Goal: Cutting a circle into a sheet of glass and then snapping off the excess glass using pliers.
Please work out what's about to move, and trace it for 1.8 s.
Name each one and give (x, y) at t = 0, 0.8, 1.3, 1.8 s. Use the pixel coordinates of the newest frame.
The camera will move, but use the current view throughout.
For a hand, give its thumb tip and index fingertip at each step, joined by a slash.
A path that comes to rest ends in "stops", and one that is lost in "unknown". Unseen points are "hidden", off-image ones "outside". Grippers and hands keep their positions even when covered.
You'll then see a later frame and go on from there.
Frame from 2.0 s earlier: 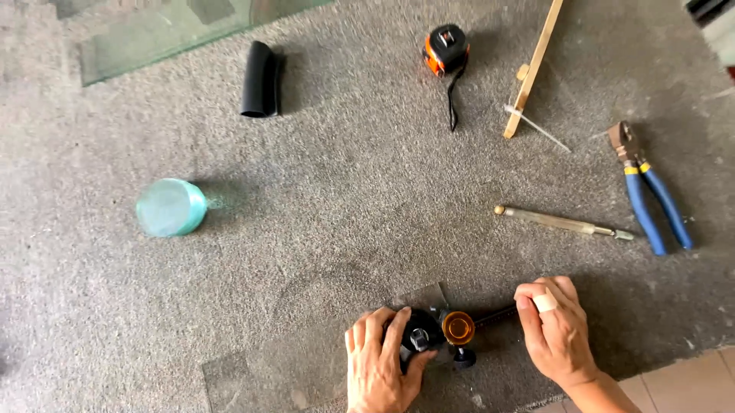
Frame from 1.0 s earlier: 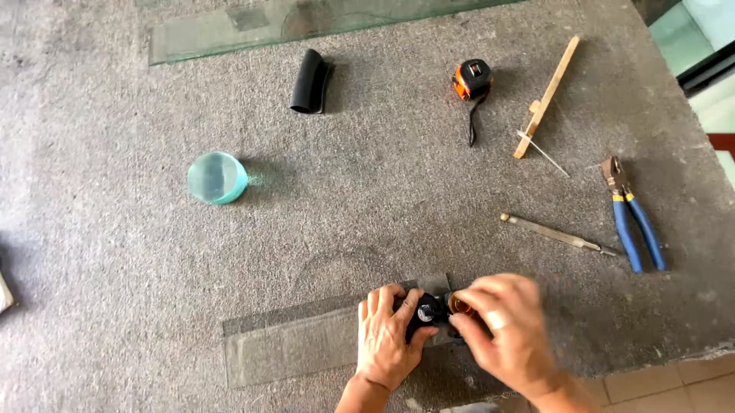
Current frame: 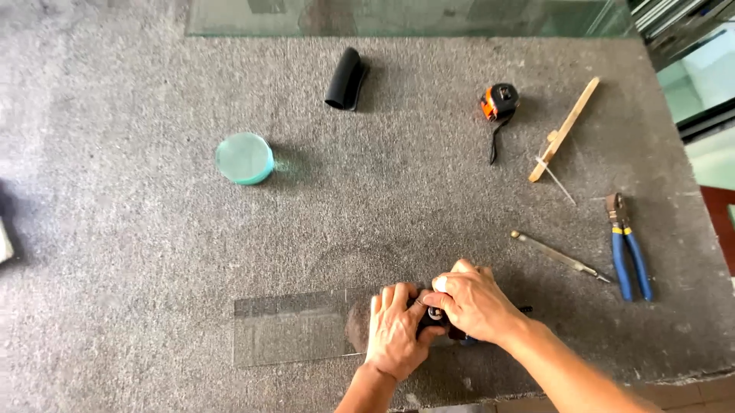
long cotton swab: (556, 180) (556, 180) (551, 194) (469, 287)
left hand: (444, 332)/(432, 299) (284, 291)/(238, 276) (292, 284)/(235, 274) (290, 281)/(234, 271)
right hand: (424, 298)/(436, 299) (555, 272)/(558, 268) (562, 211)/(566, 211) (503, 282)/(493, 283)

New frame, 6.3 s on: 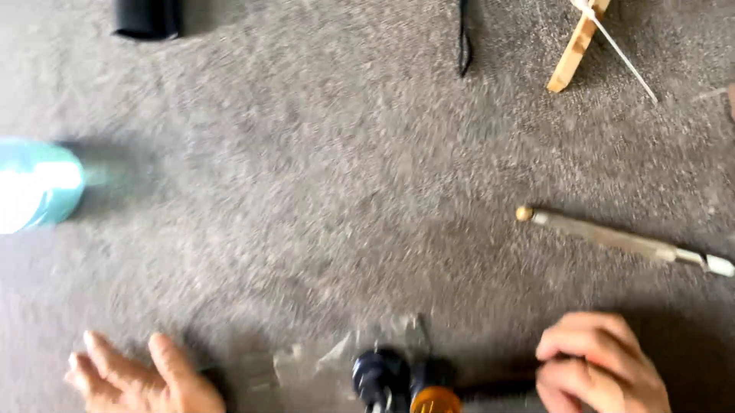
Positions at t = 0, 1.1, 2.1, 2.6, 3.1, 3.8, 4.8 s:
black circle glass cutter with orange cap: (419, 388) (390, 349) (329, 358) (437, 307) (433, 328) (411, 398) (349, 273)
pen-style glass cutter with brass end: (622, 240) (622, 240) (622, 240) (622, 240) (622, 240) (622, 240) (613, 228)
left hand: (156, 336)/(84, 341) (124, 324)/(35, 315) (104, 334)/outside (120, 325)/(23, 322) (126, 316)/(29, 303) (393, 371)/(378, 323) (327, 284)/(330, 265)
right hand: (533, 374)/(548, 374) outside (315, 335)/(269, 251) (457, 290)/(509, 231) (458, 336)/(532, 317) (369, 382)/(372, 341) (630, 260)/(673, 219)

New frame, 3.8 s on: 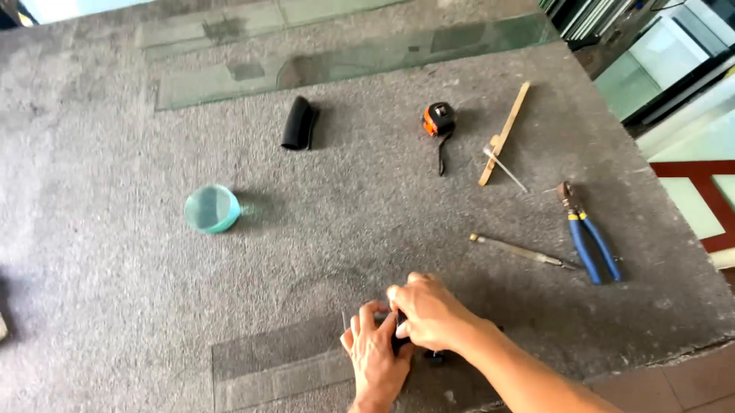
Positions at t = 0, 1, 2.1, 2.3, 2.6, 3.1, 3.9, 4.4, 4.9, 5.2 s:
black circle glass cutter with orange cap: (423, 342) (384, 270) (341, 239) stops
clear rectangular glass sheet: (322, 358) (322, 358) (322, 358) (322, 358) (322, 358) (322, 358) (322, 358) (333, 351) (334, 355) (333, 349)
pen-style glass cutter with brass end: (524, 251) (513, 252) (421, 338) (454, 345) (456, 373) (405, 392) outside (471, 373) (476, 371) (474, 349)
left hand: (410, 345)/(400, 307) (374, 278)/(375, 269) (267, 304)/(225, 285) (264, 303)/(224, 287) (265, 304)/(226, 289) (267, 305)/(230, 289) (262, 307)/(221, 291) (337, 392)/(347, 390) (333, 370)/(348, 376) (348, 395)/(352, 399)
right hand: (398, 335)/(399, 309) (527, 269)/(537, 245) (437, 364)/(444, 350) (446, 370)/(451, 368) (429, 379)/(432, 369) (389, 372)/(394, 367) (394, 393)/(405, 396) (451, 348)/(444, 349) (449, 344)/(448, 357) (459, 329)/(451, 343)

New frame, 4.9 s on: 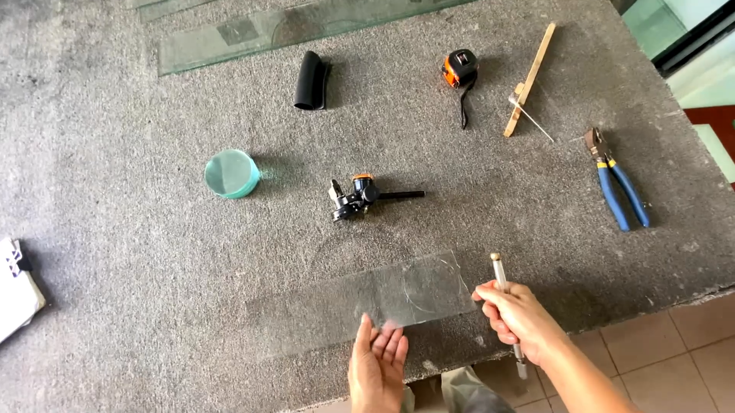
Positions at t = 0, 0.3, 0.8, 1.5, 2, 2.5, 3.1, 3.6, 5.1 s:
clear rectangular glass sheet: (362, 305) (360, 299) (360, 299) (360, 299) (356, 303) (371, 286) (335, 302) (300, 316) (405, 351)
pen-style glass cutter with brass end: (509, 315) (510, 293) (416, 283) (410, 294) (531, 319) (507, 366) (463, 347) (549, 273) (579, 233)
left hand: (364, 319)/(377, 324) (381, 341)/(384, 345) (324, 310)/(288, 293) (321, 309)/(283, 291) (350, 323)/(356, 327) (350, 288)/(356, 295) (349, 296)/(362, 296) (323, 315)/(342, 337) (452, 307)/(429, 286)
right hand: (481, 291)/(480, 303) (498, 274)/(487, 289) (407, 273)/(415, 275) (405, 274)/(415, 280) (507, 299)/(505, 292) (512, 368)/(511, 362) (454, 330)/(447, 341) (542, 281)/(546, 265) unknown

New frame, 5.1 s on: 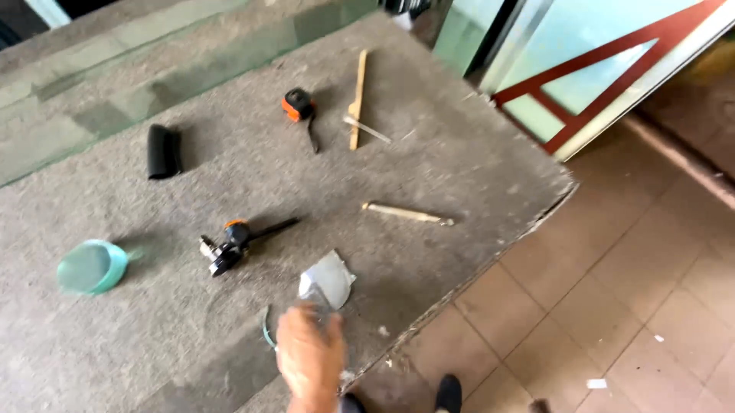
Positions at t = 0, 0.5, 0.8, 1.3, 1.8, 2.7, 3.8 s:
blue-handled pliers: hidden hidden hidden (427, 396) (426, 397) (463, 376) (464, 408)
round clear glass piece: (326, 282) (323, 269) (369, 310) (376, 325) (377, 327) (396, 317) (395, 313)
left hand: (342, 315)/(315, 305) (329, 275)/(292, 271) (356, 304)/(345, 288) (370, 328)/(347, 303) (372, 330)/(336, 295) (395, 325)/(381, 289) (394, 320)/(368, 302)

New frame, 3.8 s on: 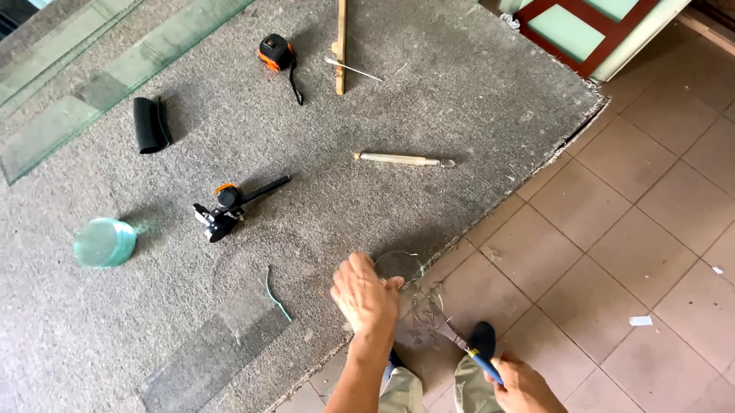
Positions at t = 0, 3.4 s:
blue-handled pliers: (478, 358) (391, 116)
round clear glass piece: (397, 272) (125, 241)
left hand: (395, 280)/(367, 263) (106, 247)/(87, 250)
right hand: (500, 383)/(493, 373) (402, 142)/(399, 126)

